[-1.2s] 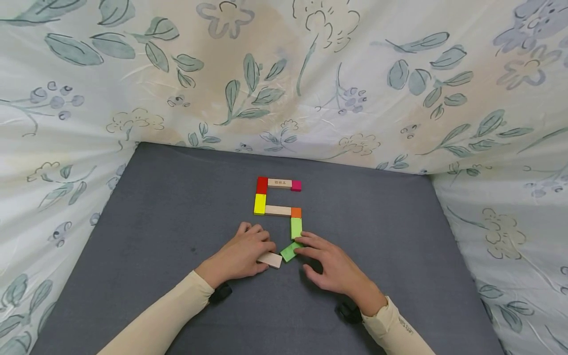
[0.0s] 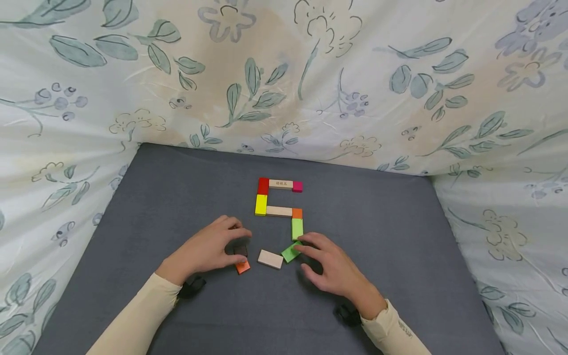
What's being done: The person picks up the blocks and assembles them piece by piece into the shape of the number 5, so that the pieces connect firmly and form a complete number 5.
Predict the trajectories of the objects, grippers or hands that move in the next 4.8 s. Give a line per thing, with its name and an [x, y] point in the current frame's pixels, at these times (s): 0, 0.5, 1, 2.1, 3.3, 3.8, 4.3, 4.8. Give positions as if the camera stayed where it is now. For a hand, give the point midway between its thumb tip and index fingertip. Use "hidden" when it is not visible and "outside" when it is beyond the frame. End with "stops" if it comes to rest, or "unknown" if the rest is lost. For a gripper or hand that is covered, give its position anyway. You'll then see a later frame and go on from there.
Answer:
black square block: [239, 248] [241, 254] [241, 252] [249, 247] [253, 252] stops
right hand: [300, 259] [293, 269] [287, 272] stops

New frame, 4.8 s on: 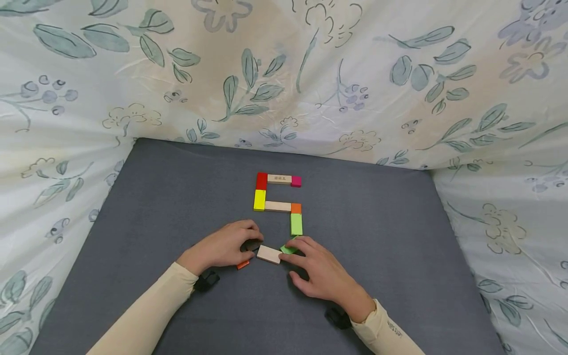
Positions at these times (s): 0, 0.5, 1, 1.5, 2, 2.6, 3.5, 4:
orange square block: [243, 263] [241, 259] [240, 259] [239, 256] [240, 238] [248, 229] stops
left hand: [259, 249] [248, 252] [243, 263] [239, 261] [240, 242] [249, 233] stops

